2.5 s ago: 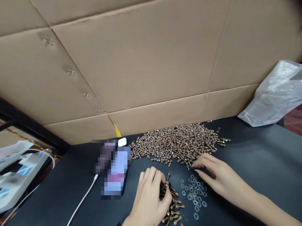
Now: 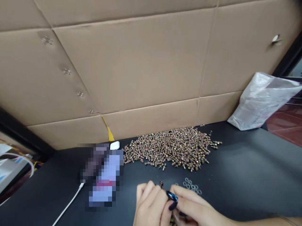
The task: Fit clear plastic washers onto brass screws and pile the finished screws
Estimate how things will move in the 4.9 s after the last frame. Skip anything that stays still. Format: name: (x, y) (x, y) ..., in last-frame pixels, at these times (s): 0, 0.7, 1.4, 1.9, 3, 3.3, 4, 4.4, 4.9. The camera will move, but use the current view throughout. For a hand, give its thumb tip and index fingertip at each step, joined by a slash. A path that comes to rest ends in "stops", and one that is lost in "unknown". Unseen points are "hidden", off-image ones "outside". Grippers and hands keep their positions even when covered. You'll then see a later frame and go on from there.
brass screw: hidden hidden hidden hidden (172, 195) (174, 205) hidden hidden hidden
left hand: (171, 205)/(170, 212) (181, 214)/outside (170, 199)/(170, 212) (167, 202)/(172, 198) (181, 211)/(174, 208) (170, 205)/(173, 219) (177, 212)/(176, 222) (171, 206)/(173, 221) (176, 216)/(175, 225)
right hand: (169, 198)/(173, 216) (195, 220)/outside (189, 198)/(191, 204) (191, 172)/(187, 172) (184, 208)/(173, 194) (184, 218)/(174, 207) (175, 207)/(185, 225) (177, 207)/(180, 216) (182, 212)/(177, 217)

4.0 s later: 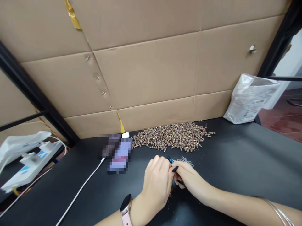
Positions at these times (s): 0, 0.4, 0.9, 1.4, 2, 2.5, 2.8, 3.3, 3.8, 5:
left hand: (171, 167)/(171, 176) (167, 165)/(169, 175) (170, 169)/(170, 176) (170, 167)/(171, 178) (171, 168)/(169, 176) (169, 167)/(170, 177) (157, 154)/(158, 164) (160, 165)/(161, 163) (158, 158)/(159, 158) (176, 173)/(172, 180)
right hand: (169, 164)/(177, 176) (171, 163)/(174, 173) (174, 166)/(171, 173) (175, 169)/(174, 178) (172, 169)/(179, 179) (174, 167)/(176, 177) (178, 165)/(179, 170) (177, 146)/(177, 147) (168, 141)/(171, 147) (174, 165)/(177, 179)

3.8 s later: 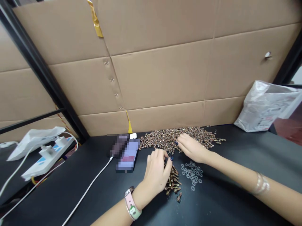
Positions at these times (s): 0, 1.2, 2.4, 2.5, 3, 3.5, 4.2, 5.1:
left hand: (168, 159)/(169, 160) (188, 176)/(183, 182) (186, 175)/(182, 181) (185, 173)/(181, 180) (184, 174)/(183, 183) (187, 173)/(183, 181) (182, 167)/(181, 178) (182, 165)/(184, 175)
right hand: (178, 143)/(180, 150) (186, 167)/(189, 182) (188, 171)/(190, 184) (186, 170)/(192, 185) (189, 172)/(191, 183) (186, 170)/(190, 179) (185, 164)/(190, 174) (187, 169)/(184, 175)

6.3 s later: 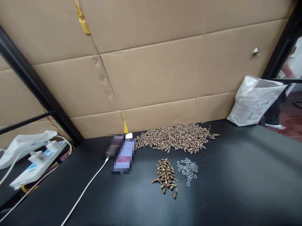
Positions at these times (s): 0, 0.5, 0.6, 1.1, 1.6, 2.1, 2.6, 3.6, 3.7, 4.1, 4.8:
brass screw: hidden hidden hidden hidden (167, 151) (179, 163) hidden hidden hidden hidden hidden

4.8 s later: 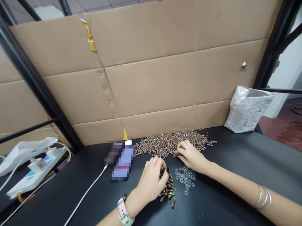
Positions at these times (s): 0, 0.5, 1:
left hand: (164, 171)/(166, 170) (169, 170)/(170, 176) (175, 181)/(179, 182)
right hand: (180, 155)/(176, 156) (178, 170)/(175, 172) (178, 172)/(181, 188)

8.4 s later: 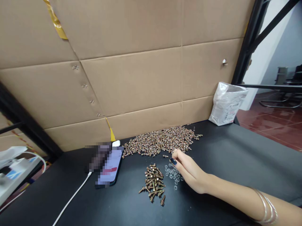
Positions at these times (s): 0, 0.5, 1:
right hand: (176, 162)/(177, 167) (171, 166)/(174, 176) (171, 175)/(170, 181)

